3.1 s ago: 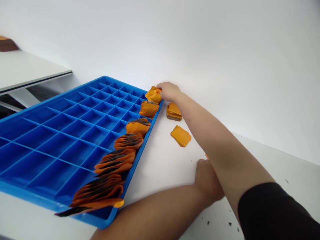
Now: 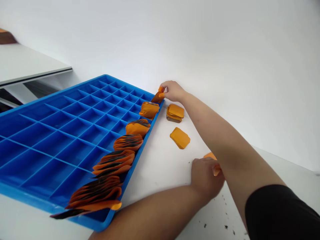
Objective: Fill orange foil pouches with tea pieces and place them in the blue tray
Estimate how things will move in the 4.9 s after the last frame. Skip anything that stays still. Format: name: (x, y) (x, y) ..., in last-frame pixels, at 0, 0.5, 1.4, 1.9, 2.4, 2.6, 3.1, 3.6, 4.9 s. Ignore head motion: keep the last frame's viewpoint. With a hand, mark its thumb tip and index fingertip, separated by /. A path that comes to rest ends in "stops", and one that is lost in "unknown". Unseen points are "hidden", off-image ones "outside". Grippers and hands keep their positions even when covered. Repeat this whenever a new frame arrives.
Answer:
orange foil pouch: (217, 169) (220, 167) (219, 168) (219, 168) (220, 164) (220, 162) (221, 157) (217, 154) (156, 98)
left hand: (221, 170)/(221, 177) (227, 167)/(225, 176) (225, 169)/(224, 176) (224, 170)/(224, 177) (222, 169)/(219, 177) (226, 168)/(220, 175) (223, 158)/(220, 164) (222, 155)/(218, 161) (219, 167)/(219, 168)
right hand: (161, 95)/(159, 93) (164, 94)/(158, 97) (160, 95)/(157, 92) (157, 101)/(156, 98) (153, 97)/(154, 92) (156, 95)/(153, 87) (210, 118)/(206, 113) (227, 154)/(223, 159) (158, 97)/(157, 100)

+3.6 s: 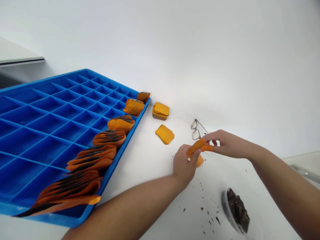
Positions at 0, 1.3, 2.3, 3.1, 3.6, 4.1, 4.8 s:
orange foil pouch: (196, 147) (142, 96) (133, 107) (132, 109) (134, 107) (133, 104) (133, 104)
left hand: (199, 147)/(196, 153) (197, 159)/(198, 160) (199, 156)/(197, 162) (199, 156)/(198, 161) (198, 159)/(196, 165) (201, 157)/(200, 156) (201, 156)/(197, 152)
right hand: (202, 146)/(199, 150) (143, 96)/(143, 99) (135, 111)/(132, 107) (136, 107)/(122, 99) (135, 108)/(132, 109) (167, 108)/(167, 107) (268, 182)/(261, 180)

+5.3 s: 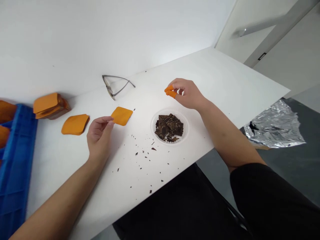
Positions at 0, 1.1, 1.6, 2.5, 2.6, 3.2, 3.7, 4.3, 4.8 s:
orange foil pouch: (122, 116) (124, 118) (122, 117) (132, 129) (133, 130) (131, 129) (126, 129) stops
left hand: (112, 122)/(110, 119) (126, 124)/(116, 112) (121, 125)/(117, 112) (138, 139)/(132, 129) (137, 138)/(135, 126) (133, 134)/(136, 131) (129, 131)/(126, 122) (129, 132)/(129, 124) (130, 132)/(129, 124)
right hand: (169, 93)/(166, 95) (163, 107)/(158, 117) (165, 96)/(157, 107) (167, 94)/(163, 85) (168, 92)/(165, 78) (163, 95)/(161, 90) (165, 120)/(163, 113) (171, 131)/(166, 121) (175, 130)/(173, 125)

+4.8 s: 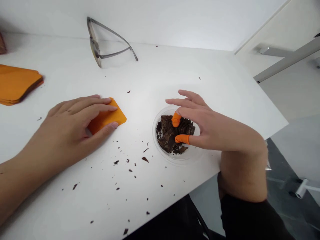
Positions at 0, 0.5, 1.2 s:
right hand: (181, 137)/(181, 130) (188, 138)/(185, 137) (182, 147)/(178, 134)

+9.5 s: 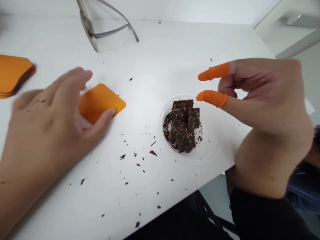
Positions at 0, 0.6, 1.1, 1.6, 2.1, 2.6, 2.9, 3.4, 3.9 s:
orange foil pouch: (101, 104) (107, 101) (51, 80) hidden hidden hidden (120, 168) hidden hidden
left hand: (109, 112)/(88, 72) (107, 109)/(103, 97) (68, 94)/(26, 56) unknown
right hand: (205, 95)/(210, 99) (212, 79)/(230, 90) (208, 81)/(217, 74) unknown

